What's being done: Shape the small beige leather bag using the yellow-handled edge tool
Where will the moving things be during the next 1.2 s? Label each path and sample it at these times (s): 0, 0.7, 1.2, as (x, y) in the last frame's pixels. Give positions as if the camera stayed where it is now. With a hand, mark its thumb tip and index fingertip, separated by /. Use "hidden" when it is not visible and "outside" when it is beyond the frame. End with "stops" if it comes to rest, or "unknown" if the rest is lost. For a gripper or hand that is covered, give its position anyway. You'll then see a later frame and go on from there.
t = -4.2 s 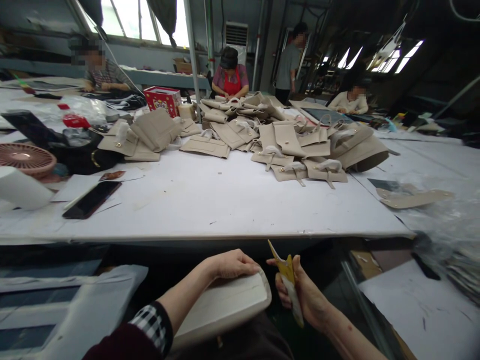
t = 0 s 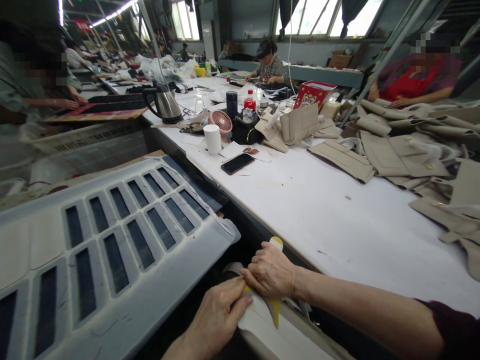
small beige leather bag: (277, 335) (292, 345) (284, 339)
yellow edge tool: (271, 282) (293, 303) (274, 283)
left hand: (252, 297)/(252, 306) (255, 289)/(266, 287) (261, 292)/(271, 294)
right hand: (243, 273)/(257, 280) (267, 268)/(281, 296) (262, 255)/(271, 276)

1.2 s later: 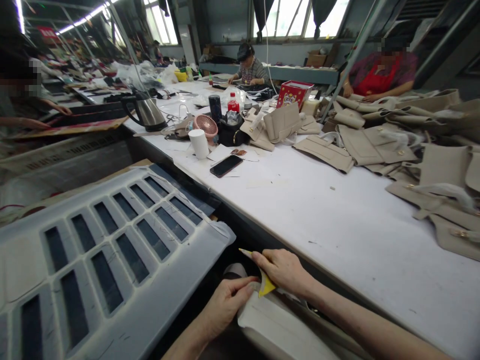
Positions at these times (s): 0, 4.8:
small beige leather bag: (281, 328) (316, 354)
yellow edge tool: (269, 277) (429, 269)
left hand: (256, 287)/(266, 288) (260, 328)/(262, 279)
right hand: (255, 252)/(266, 271) (425, 275)/(425, 271)

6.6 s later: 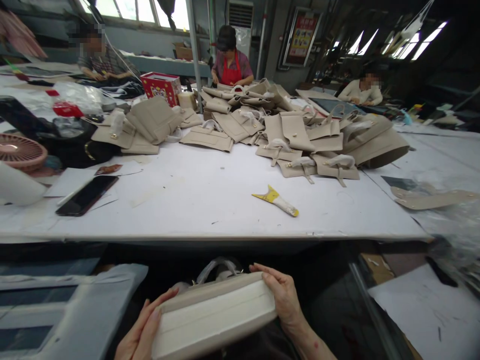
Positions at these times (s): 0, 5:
right hand: (262, 270)/(253, 265) (282, 293)/(265, 282)

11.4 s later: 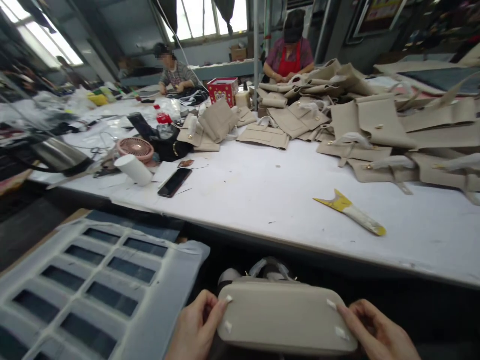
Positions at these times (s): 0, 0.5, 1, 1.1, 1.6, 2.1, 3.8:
small beige leather bag: (277, 284) (276, 286) (278, 339) (278, 343) (267, 351) (264, 350) hidden
beige studded base panel: (287, 318) (284, 320) (280, 322) (281, 324) (270, 323) (272, 325) hidden
left hand: (227, 297)/(219, 317) (223, 297)/(218, 317) (217, 305)/(224, 299) (217, 309)/(228, 303) (218, 320)/(236, 315) (228, 334)/(233, 316) unknown

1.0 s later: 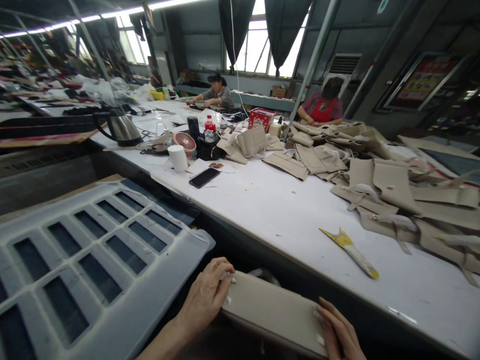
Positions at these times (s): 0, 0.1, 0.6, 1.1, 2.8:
small beige leather bag: (270, 322) (270, 325) (261, 327) (259, 323) hidden
left hand: (230, 277)/(234, 276) (228, 279)/(236, 279) (226, 289)/(241, 290) (231, 302)/(239, 290) unknown
right hand: (323, 331)/(315, 310) (324, 332)/(315, 311) (288, 325)/(300, 295) (265, 306)/(265, 276) unknown

